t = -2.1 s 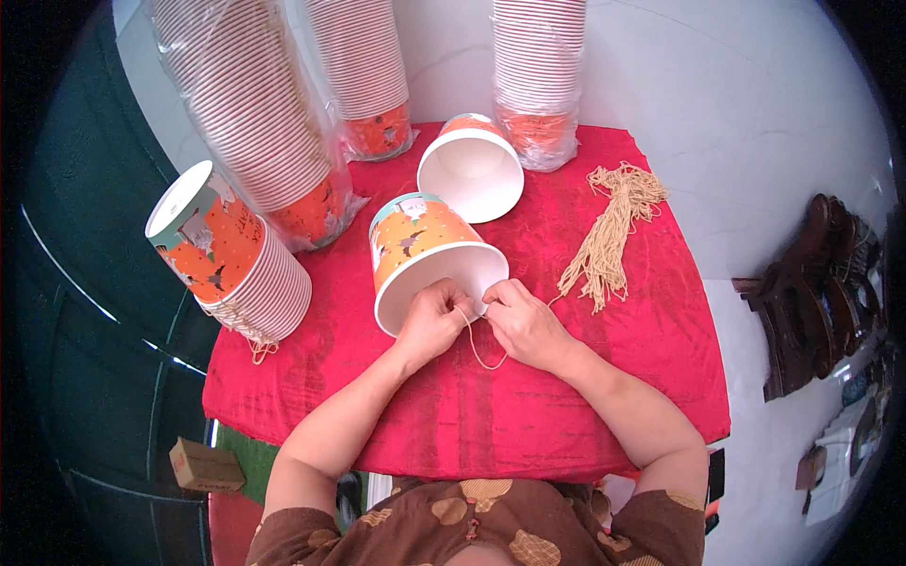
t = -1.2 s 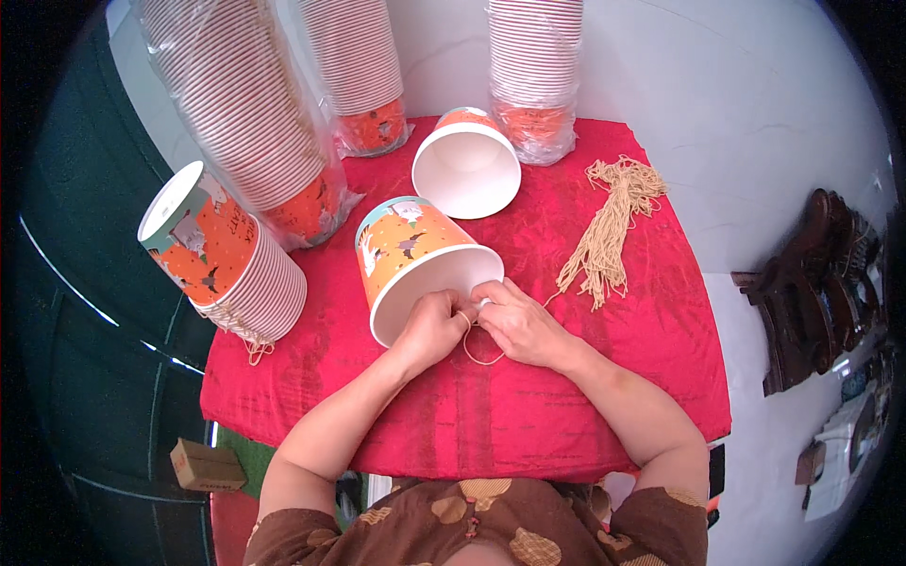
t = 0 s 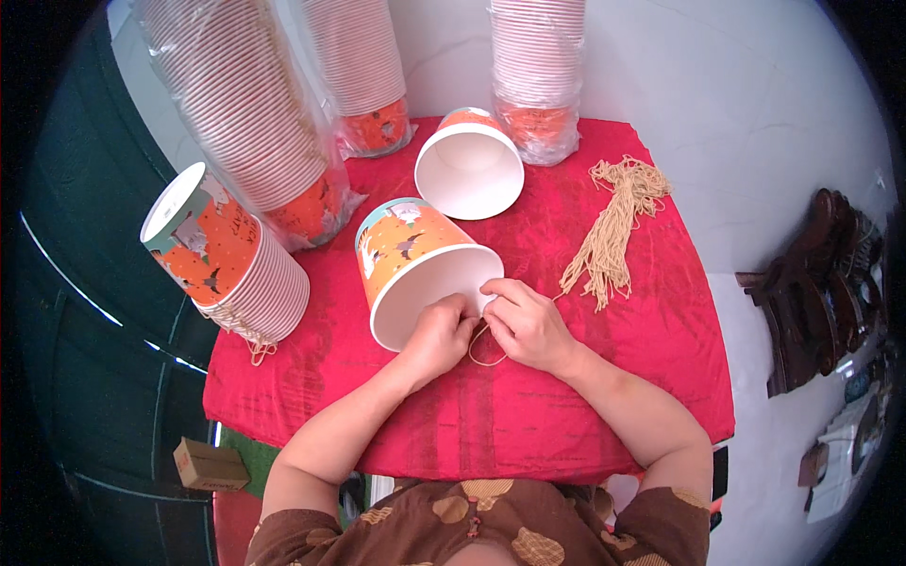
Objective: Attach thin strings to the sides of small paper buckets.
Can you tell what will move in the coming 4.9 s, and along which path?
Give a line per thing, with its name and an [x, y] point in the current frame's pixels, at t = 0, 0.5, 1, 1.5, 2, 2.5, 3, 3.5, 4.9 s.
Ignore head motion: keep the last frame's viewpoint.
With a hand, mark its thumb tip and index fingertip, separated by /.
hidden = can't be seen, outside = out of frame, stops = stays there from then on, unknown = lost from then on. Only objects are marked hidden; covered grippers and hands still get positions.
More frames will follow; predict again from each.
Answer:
left hand: [472, 321]/[469, 318] [466, 310]/[465, 315] [476, 312]/[476, 316] [473, 309]/[472, 316] [473, 308]/[473, 316] [473, 307]/[474, 315] [464, 304]/[475, 311] [469, 318]/[466, 312] [469, 315]/[467, 321]
right hand: [490, 317]/[494, 313] [506, 305]/[513, 300] [490, 316]/[493, 304] [490, 316]/[493, 312] [490, 317]/[491, 309] [484, 316]/[488, 311] [486, 310]/[486, 310] [488, 312]/[489, 310] [486, 317]/[482, 311]

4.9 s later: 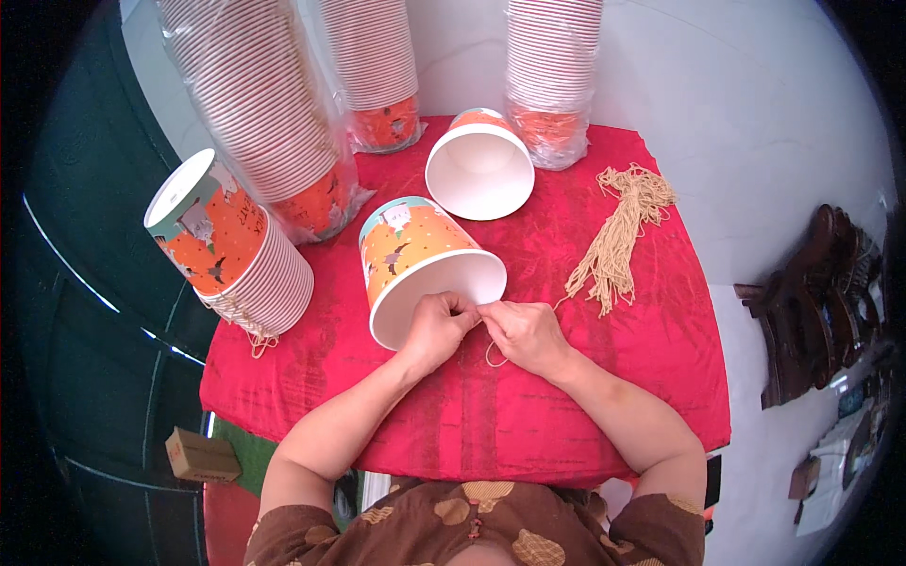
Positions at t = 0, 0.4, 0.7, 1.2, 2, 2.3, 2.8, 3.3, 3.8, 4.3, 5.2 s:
left hand: [474, 315]/[472, 321] [475, 319]/[471, 321] [475, 317]/[471, 321] [475, 315]/[471, 320] [474, 319]/[469, 318] [475, 318]/[467, 320] [479, 323]/[470, 322] [472, 322]/[466, 321] [468, 324]/[464, 323] [467, 323]/[466, 322] [488, 334]/[483, 328]
right hand: [491, 318]/[487, 312] [491, 316]/[492, 314] [491, 315]/[492, 306] [488, 318]/[489, 313] [492, 318]/[491, 315] [491, 316]/[492, 314] [489, 316]/[491, 315] [492, 322]/[498, 317] [497, 318]/[501, 315] [501, 315]/[499, 310] [504, 293]/[510, 296]

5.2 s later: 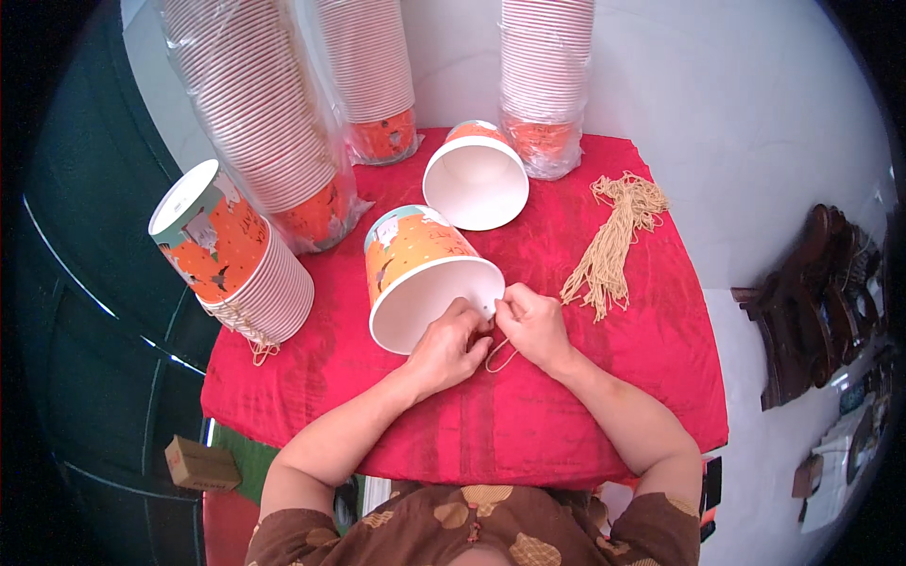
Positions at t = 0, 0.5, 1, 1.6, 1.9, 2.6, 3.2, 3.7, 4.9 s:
orange Halloween paper bucket: [429, 276] [495, 258] [473, 260] [472, 258] [466, 257] [402, 220] [430, 235] [428, 239] [418, 249]
thin tan string: [491, 369] [520, 342] [514, 344] [517, 343] [515, 343] [448, 307] [447, 323] [444, 326] [424, 313]
left hand: [484, 340]/[480, 335] [481, 355]/[440, 362] [436, 290]/[405, 317] [434, 300]/[425, 320] [427, 302]/[428, 318] [424, 267]/[443, 277] [442, 287]/[457, 301] [438, 283]/[445, 308] [422, 289]/[443, 344]
right hand: [499, 300]/[506, 303] [567, 253]/[566, 240] [540, 277]/[531, 254] [544, 266]/[541, 247] [535, 270]/[534, 247] [479, 334]/[482, 334] [523, 284]/[515, 273] [529, 276]/[524, 264] [482, 323]/[488, 303]

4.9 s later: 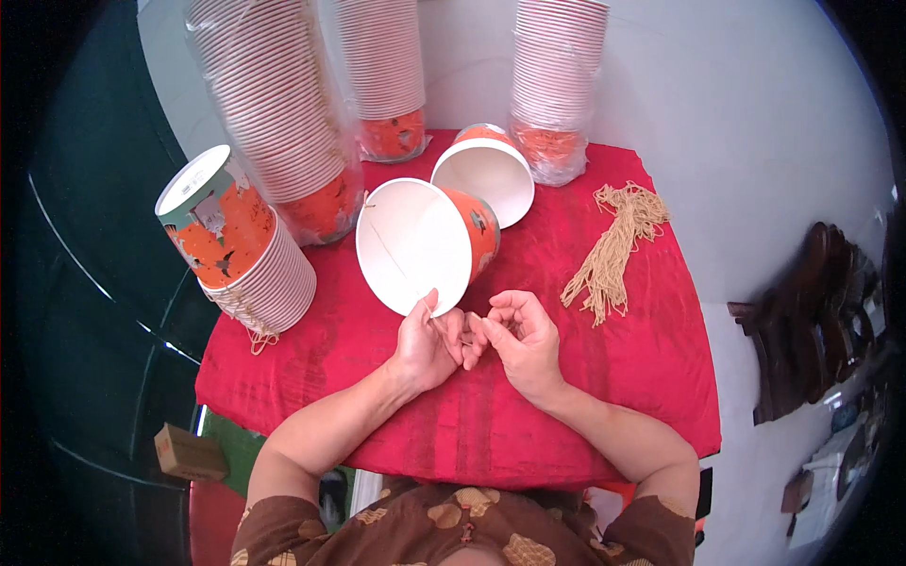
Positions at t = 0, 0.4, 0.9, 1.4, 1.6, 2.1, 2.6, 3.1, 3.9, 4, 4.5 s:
orange Halloween paper bucket: [425, 246] [443, 253] [447, 253] [448, 254] [449, 255] [445, 250] [420, 246] [403, 243] stops
thin tan string: [428, 310] [434, 324] [436, 324] [436, 324] [437, 325] [433, 319] [435, 308] [440, 301] [439, 278] stops
left hand: [426, 286]/[444, 341] [435, 293]/[448, 356] [434, 292]/[447, 359] [435, 294]/[448, 361] [434, 293]/[449, 362] [430, 289]/[451, 354] [429, 288]/[471, 330] [439, 294]/[476, 311] [465, 311]/[463, 343] [468, 313]/[465, 343] [465, 315]/[460, 320]
right hand: [484, 322]/[491, 302] [486, 326]/[492, 309] [485, 324]/[491, 311] [484, 324]/[491, 312] [484, 323]/[490, 313] [485, 324]/[491, 312] [489, 320]/[494, 299] [498, 319]/[504, 295] [489, 330]/[491, 313] [485, 333]/[486, 317] [480, 325]/[485, 321]

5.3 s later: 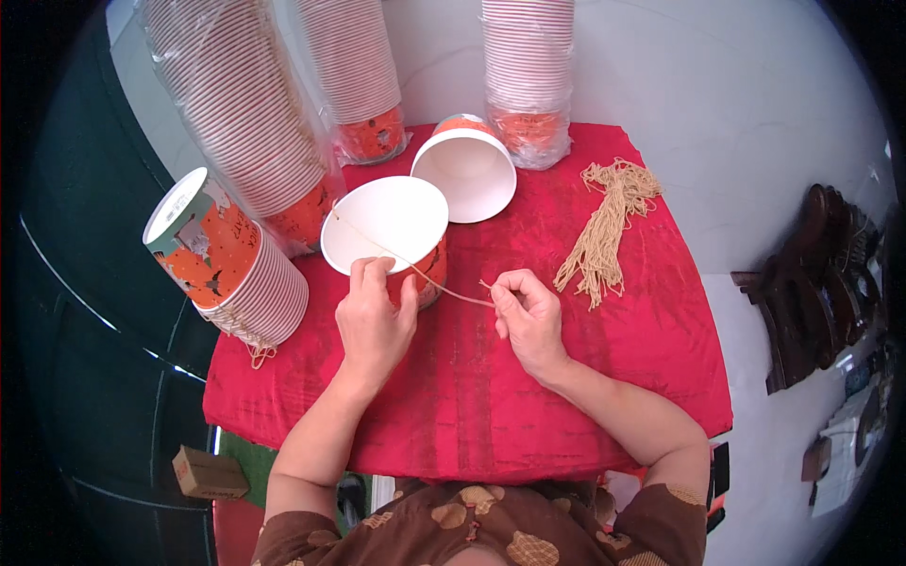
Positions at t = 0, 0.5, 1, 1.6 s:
orange Halloween paper bucket: [388, 242] [431, 241] [439, 244] [440, 245]
thin tan string: [432, 282] [440, 310] [442, 316] [444, 319]
left hand: [401, 279]/[389, 264] [422, 294]/[415, 290] [429, 299]/[422, 295] [431, 303]/[426, 297]

